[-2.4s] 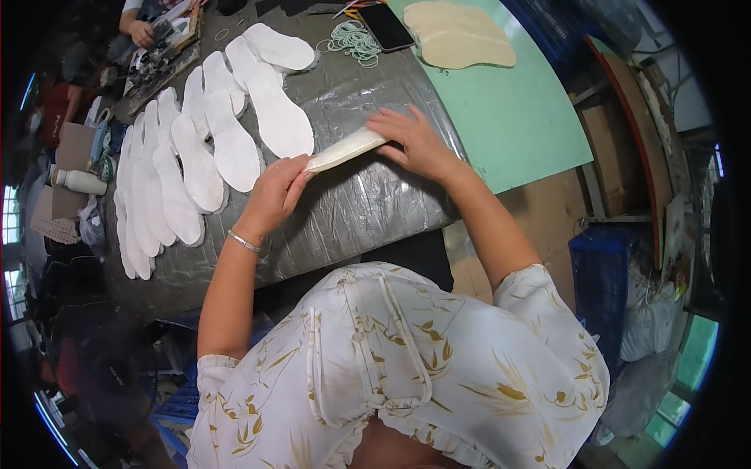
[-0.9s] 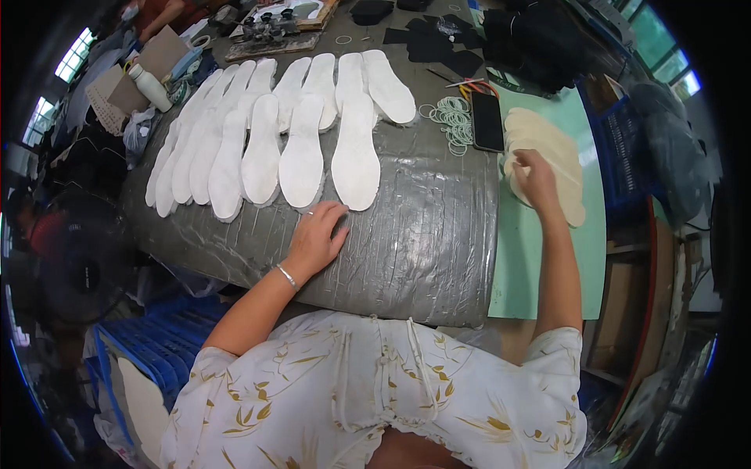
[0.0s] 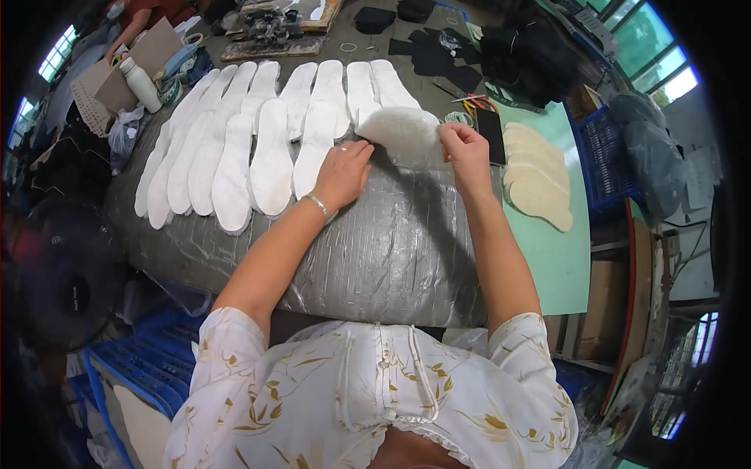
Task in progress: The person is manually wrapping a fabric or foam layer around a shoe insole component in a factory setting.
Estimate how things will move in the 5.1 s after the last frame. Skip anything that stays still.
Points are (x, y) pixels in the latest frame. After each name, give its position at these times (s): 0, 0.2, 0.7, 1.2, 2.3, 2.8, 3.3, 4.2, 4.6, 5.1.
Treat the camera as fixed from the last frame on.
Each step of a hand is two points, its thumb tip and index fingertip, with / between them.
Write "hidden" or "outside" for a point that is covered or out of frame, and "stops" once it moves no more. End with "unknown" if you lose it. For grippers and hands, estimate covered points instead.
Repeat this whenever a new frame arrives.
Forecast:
white fleece insole: (397, 131) (392, 112) (388, 83) (420, 28) (412, 254) (402, 254) (347, 258) stops
beige foam insole: hidden hidden hidden hidden hidden hidden (143, 423) (129, 418) (132, 415) (107, 374)
left hand: (367, 168)/(372, 148) (372, 157)/(376, 136) (376, 137)/(377, 136) (378, 148)/(385, 121) (337, 263)/(342, 223) (338, 272)/(344, 222) (205, 368)/(178, 359) (154, 412)/(150, 414) (170, 413)/(156, 417) (172, 418)/(162, 419)
right hand: (441, 130)/(436, 132) (437, 106)/(434, 110) (425, 62)/(423, 67) (471, 44)/(471, 40) (487, 280)/(495, 253) (476, 265)/(472, 243) (505, 215)/(506, 206) (180, 406)/(161, 406) (168, 396)/(157, 403) (92, 336)/(95, 329)

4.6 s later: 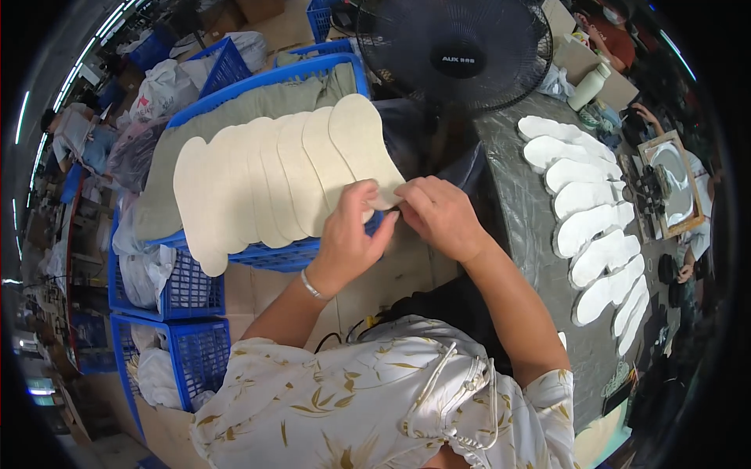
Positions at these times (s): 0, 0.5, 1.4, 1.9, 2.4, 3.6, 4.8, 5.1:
beige foam insole: (365, 148) (415, 111) (612, 310) (607, 354) (579, 385) (557, 382) stops
left hand: (392, 214)/(382, 192) (360, 206)/(355, 190) (620, 255)/(628, 243) (635, 290)/(640, 281) (585, 316)/(582, 311) (567, 308)/(559, 303) (564, 312)/(556, 306) (564, 317)/(556, 313)
right hand: (409, 208)/(404, 194) (475, 100)/(474, 103) (622, 304)/(642, 279) (579, 395)/(576, 386) (572, 429)/(566, 428) (557, 418)/(547, 423) stops

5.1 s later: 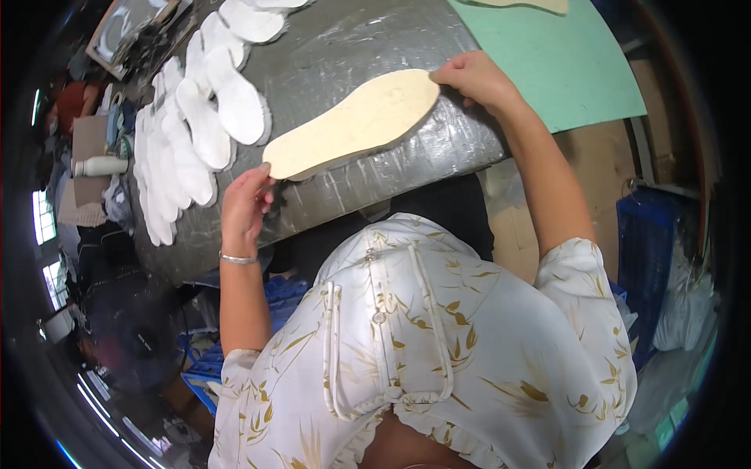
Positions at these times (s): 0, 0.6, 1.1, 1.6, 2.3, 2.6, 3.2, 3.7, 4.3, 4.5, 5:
white fleece insole: hidden hidden hidden hidden hidden hidden hidden hidden (272, 77) (290, 92) (335, 122)
left hand: (263, 166)/(267, 174) (276, 169)/(279, 176) (283, 169)/(282, 176) (288, 167)/(285, 174) (287, 168)/(268, 156) (406, 145)/(402, 97) (416, 130)/(426, 99) (413, 125)/(411, 93) (184, 82)/(199, 61) (205, 90)/(218, 74) (270, 111)/(264, 126)
right hand: (432, 75)/(440, 83) (434, 75)/(443, 81) (435, 76)/(445, 82) (434, 74)/(444, 80) (430, 77)/(439, 82) (430, 77)/(436, 83) (452, 75)/(461, 81) (449, 92)/(437, 89) (390, 79)/(360, 69) (391, 96)/(363, 81) (413, 115)/(394, 130)

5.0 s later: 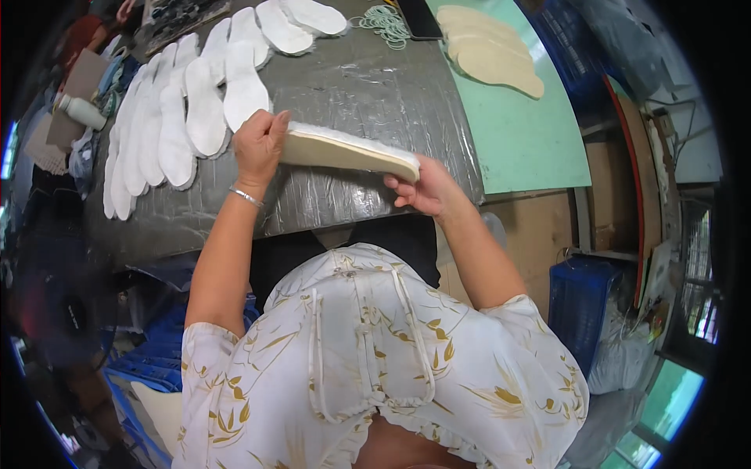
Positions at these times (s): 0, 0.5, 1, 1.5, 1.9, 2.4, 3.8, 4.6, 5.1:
white fleece insole: (346, 140) (350, 156) (356, 170) (369, 154) (327, 161) (325, 161) (268, 138) (276, 155) (363, 169)
beige foam insole: (343, 154) (348, 170) (392, 162) (395, 113) hidden hidden (281, 66) (256, 83) (254, 91)
left hand: (286, 113)/(271, 126) (266, 152)/(262, 154) (349, 159)/(351, 139) (378, 132)/(377, 119) (280, 131)/(272, 113) (279, 192)/(244, 149) (257, 77)/(293, 72) (226, 43)/(237, 60) (208, 52)/(214, 67)
right hand: (400, 155)/(380, 164) (422, 173)/(411, 143) (403, 178)/(395, 146) (412, 141)/(416, 124) (414, 141)/(415, 128) (340, 194)/(315, 130) (303, 81)/(283, 68) (317, 216)/(316, 208) (482, 226)/(486, 225)

